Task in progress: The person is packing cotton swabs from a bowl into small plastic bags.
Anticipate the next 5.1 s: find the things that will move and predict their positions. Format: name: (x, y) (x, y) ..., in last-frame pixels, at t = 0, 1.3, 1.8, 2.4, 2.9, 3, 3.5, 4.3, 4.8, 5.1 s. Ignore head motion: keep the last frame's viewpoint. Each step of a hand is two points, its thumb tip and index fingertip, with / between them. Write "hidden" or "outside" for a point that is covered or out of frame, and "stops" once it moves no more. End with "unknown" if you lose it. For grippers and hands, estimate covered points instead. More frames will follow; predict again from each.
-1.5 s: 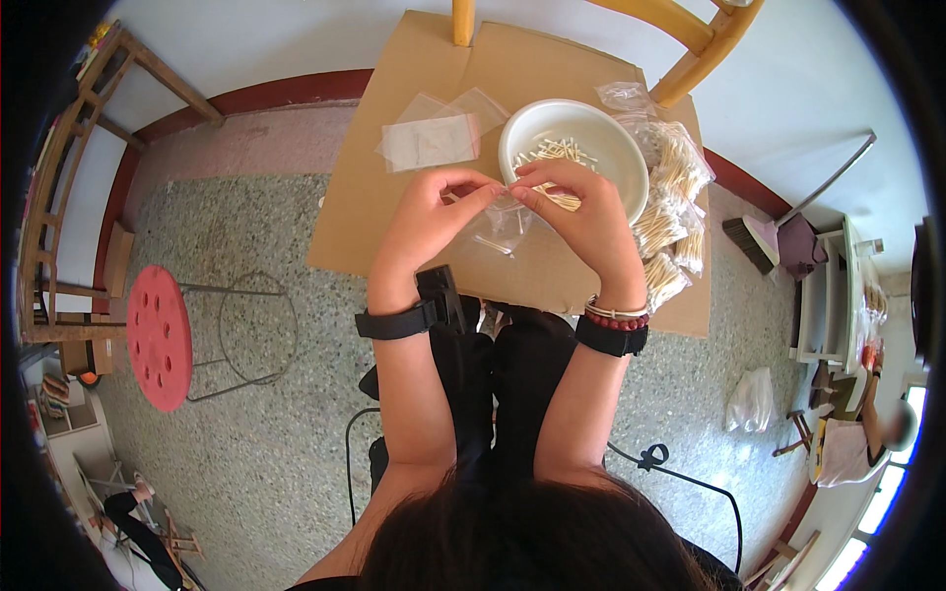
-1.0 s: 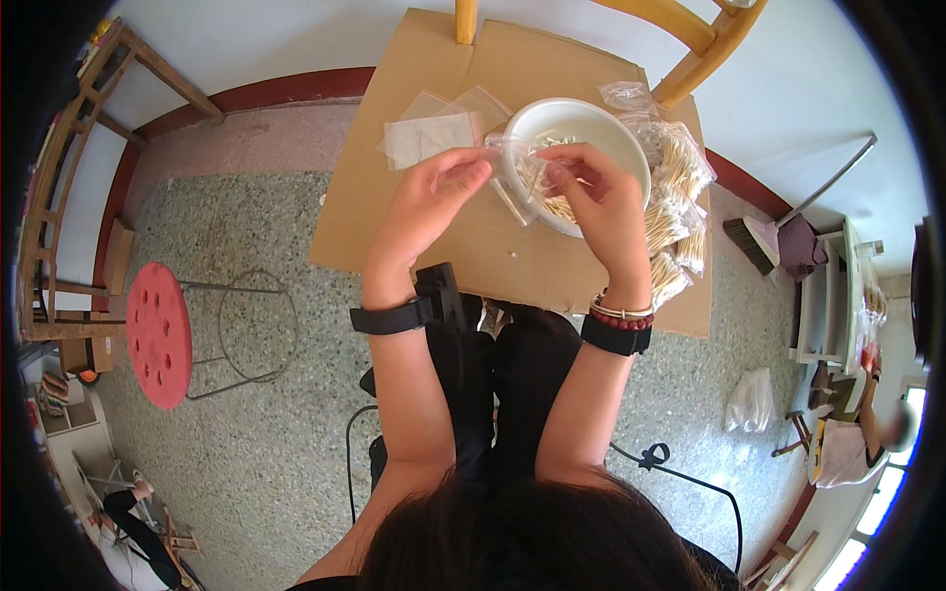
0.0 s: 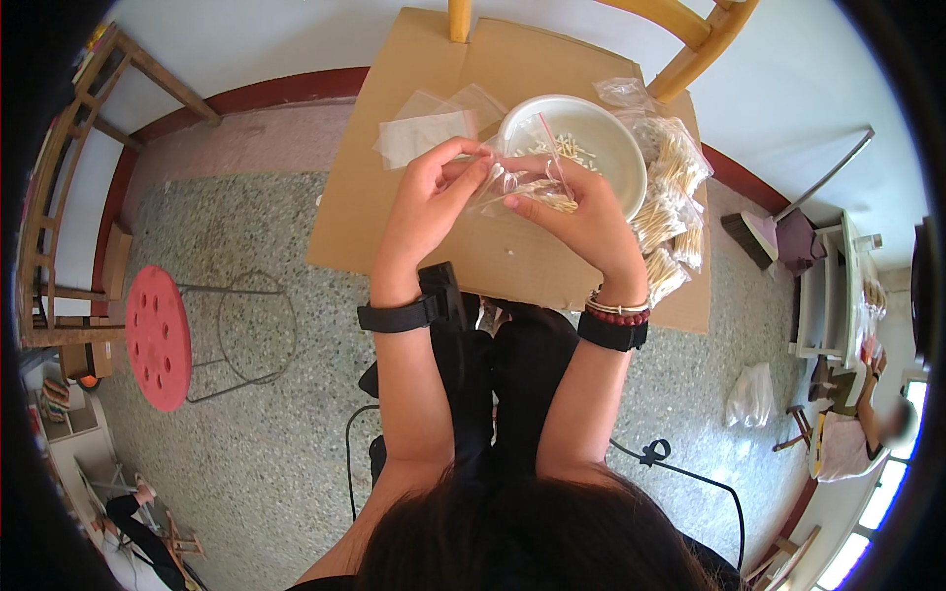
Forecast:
small clear zip bag with a few swabs: (525, 170) (499, 207) stops
left hand: (490, 165)/(490, 159) (527, 188)/(508, 93) outside/(59, 225) (105, 338)/(148, 11) (76, 302)/(91, 135) (80, 292)/(96, 144) (530, 111)/(528, 93) (591, 120)/(590, 113) (589, 123)/(586, 113) (571, 127)/(578, 99)
right hand: (510, 201)/(508, 167) (541, 189)/(540, 183) (551, 176)/(549, 168) (569, 169)/(569, 156) (543, 196)/(537, 173) (545, 188)/(540, 172) (602, 137)/(614, 118) (612, 139)/(622, 120) (605, 137)/(606, 127) (598, 134)/(602, 131)

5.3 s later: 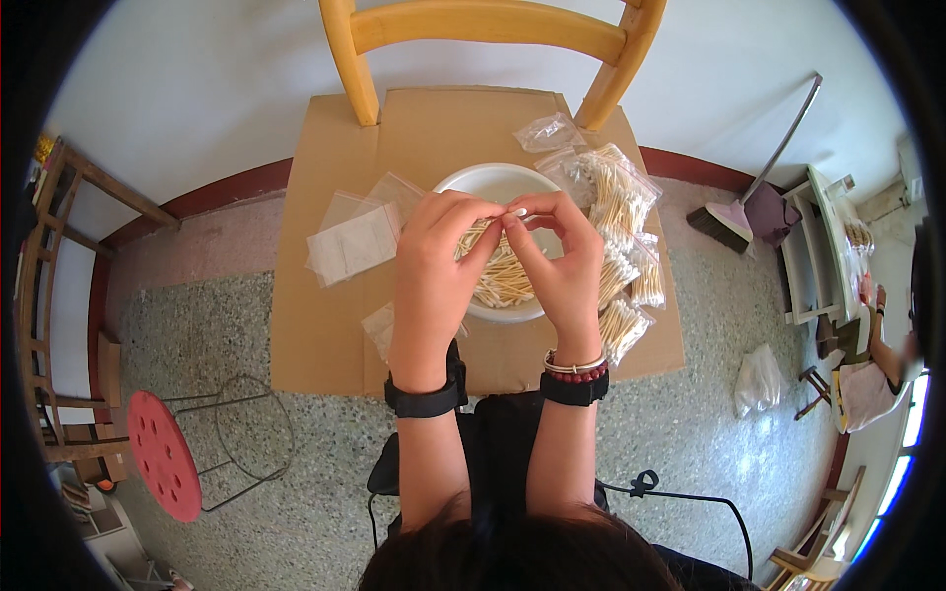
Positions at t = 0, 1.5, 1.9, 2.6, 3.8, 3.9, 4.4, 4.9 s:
small clear zip bag with a few swabs: (381, 328) (438, 301) (437, 296) (434, 300) hidden hidden (423, 332) (423, 332)
wooden cotton swab: (507, 216) (505, 219) (459, 232) (434, 254) hidden hidden hidden hidden
left hand: (495, 225)/(500, 204) (450, 318)/(407, 214) (460, 312)/(410, 204) (456, 308)/(408, 198) (468, 251)/(455, 213) (476, 242)/(471, 227) (481, 238)/(475, 228) (450, 225)/(446, 209)
right hand: (509, 219)/(517, 212) (505, 223)/(507, 207) (463, 245)/(469, 209) (442, 265)/(436, 254) (497, 224)/(498, 213) (493, 222)/(492, 210) (485, 228)/(485, 212) (498, 232)/(501, 209)

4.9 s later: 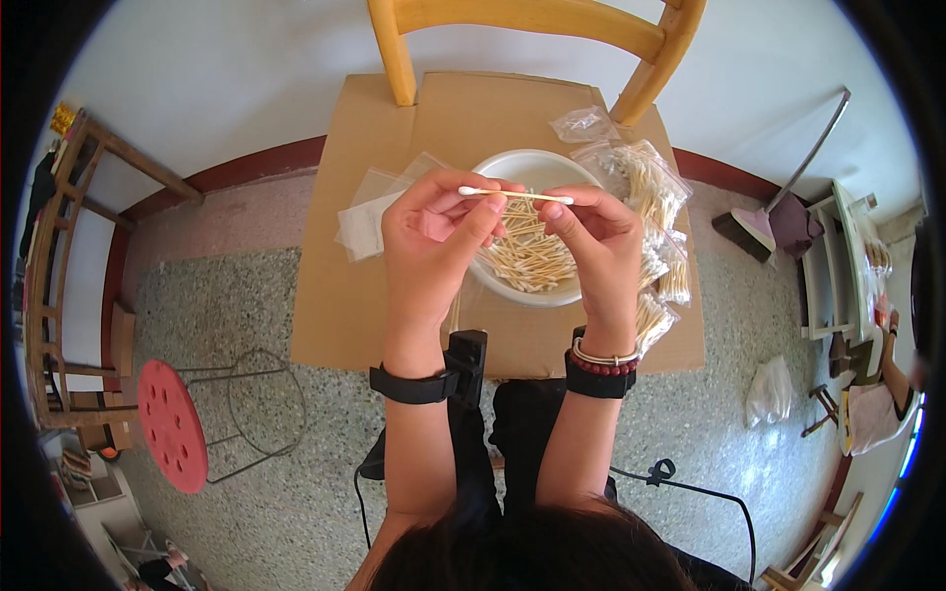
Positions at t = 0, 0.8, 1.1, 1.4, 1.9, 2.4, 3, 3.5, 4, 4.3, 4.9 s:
small clear zip bag with a few swabs: (463, 300) (463, 300) (463, 300) (463, 300) (476, 278) (471, 270) (472, 292) (474, 297) (480, 314) stops
wooden cotton swab: (516, 195) (518, 193) (516, 203) (522, 202) (530, 200) (489, 219) (467, 241) hidden hidden hidden hidden
left hand: (495, 201)/(491, 185) (512, 210)/(511, 190) (507, 212)/(496, 194) (500, 211)/(494, 196) (496, 296)/(447, 204) (491, 278)/(448, 194) (495, 277)/(443, 193) (508, 267)/(446, 187) (508, 257)/(460, 183) (491, 242)/(454, 184) (498, 227)/(481, 188)
right hand: (539, 213)/(543, 191) (521, 201)/(527, 190) (540, 210)/(543, 190) (545, 202)/(540, 191) (526, 201)/(537, 180) (493, 224)/(508, 205) (471, 240)/(480, 232) (525, 220)/(526, 208) (518, 249)/(514, 227) (511, 247)/(506, 224) (513, 259)/(506, 228)

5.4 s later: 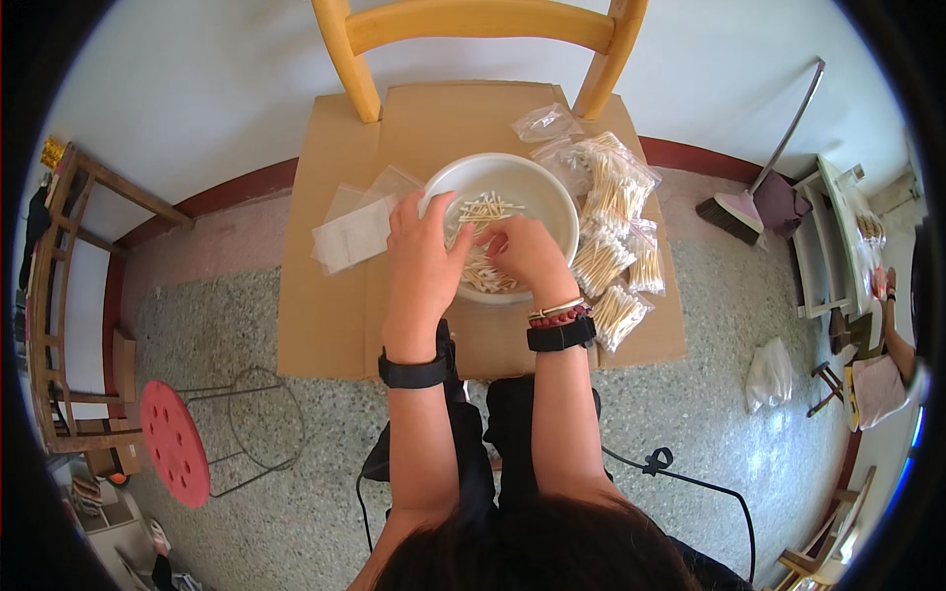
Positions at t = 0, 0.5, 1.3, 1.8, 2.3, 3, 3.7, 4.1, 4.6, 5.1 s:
small clear zip bag with a few swabs: (422, 314) (422, 314) (422, 314) (422, 314) (422, 314) (411, 290) (409, 290) (406, 282) (418, 277) (422, 221)
wooden cotton swab: hidden (498, 199) (494, 192) (486, 195) (498, 190) (471, 191) (425, 213) (410, 232) hidden hidden
left hand: (464, 227)/(447, 193) (496, 211)/(483, 187) (487, 207)/(484, 192) (488, 204)/(484, 188) (446, 193)/(432, 183) (402, 252)/(394, 232) (414, 253)/(403, 242) (414, 247)/(402, 237) (422, 242)/(412, 230) (393, 222)/(396, 220)
right hand: (499, 253)/(483, 245) (505, 210)/(505, 192) (495, 201)/(494, 192) (502, 195)/(499, 186) (510, 184)/(509, 184) (473, 188)/(485, 159) (425, 206)/(433, 187) (413, 220)/(418, 217) (431, 244)/(438, 241) (478, 205)/(454, 188)

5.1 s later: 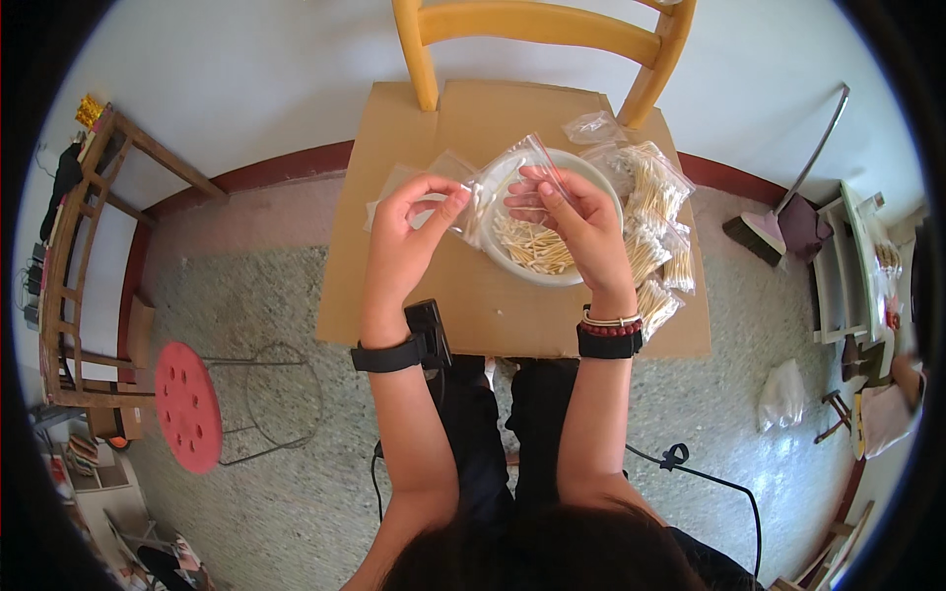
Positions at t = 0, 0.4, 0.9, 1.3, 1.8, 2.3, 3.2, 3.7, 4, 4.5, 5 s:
small clear zip bag with a few swabs: (506, 189) (531, 217) (576, 278) (565, 279) (530, 295) (514, 291) (518, 288) (515, 283) (510, 291) (501, 293) (519, 300)
left hand: (463, 196)/(462, 196) (478, 196)/(474, 193) (534, 242)/(540, 225) (519, 250)/(517, 234) (485, 289)/(495, 272) (478, 282)/(479, 275) (486, 278)/(492, 269) (480, 276)/(475, 262) (473, 282)/(467, 267) (466, 282)/(454, 262) (521, 309)/(504, 277)
right hand: (542, 187)/(520, 171) (565, 232)/(552, 200) (565, 302)/(571, 264) (562, 297)/(568, 271) (552, 296)/(560, 264) (538, 301)/(540, 276) (525, 318)/(533, 274) (550, 296)/(544, 282) (549, 301)/(545, 288) (535, 310)/(530, 291) (536, 316)/(532, 294)

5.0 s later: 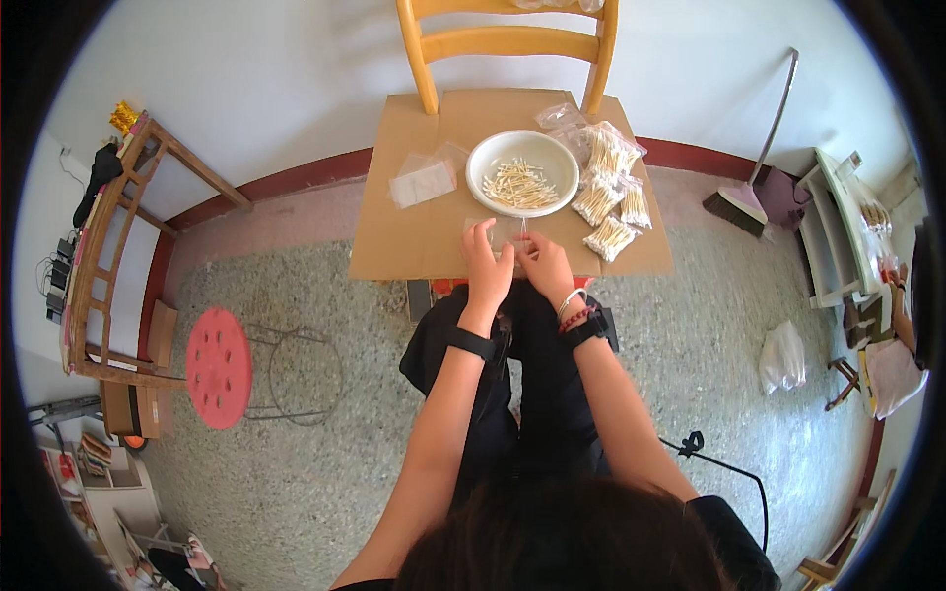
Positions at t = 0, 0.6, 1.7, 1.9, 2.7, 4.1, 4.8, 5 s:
small clear zip bag with a few swabs: (503, 233) (476, 244) (499, 231) (507, 229) stops
left hand: (506, 244)/(491, 220) (499, 243)/(488, 220) (474, 208)/(459, 187) (474, 174)/(456, 153) (487, 168)/(469, 147) (483, 170)/(454, 151) stops
right hand: (520, 253)/(516, 238) (504, 264)/(505, 252) (520, 226)/(528, 231) (544, 204)/(551, 220) (516, 200)/(523, 200) (535, 169)/(541, 171) stops

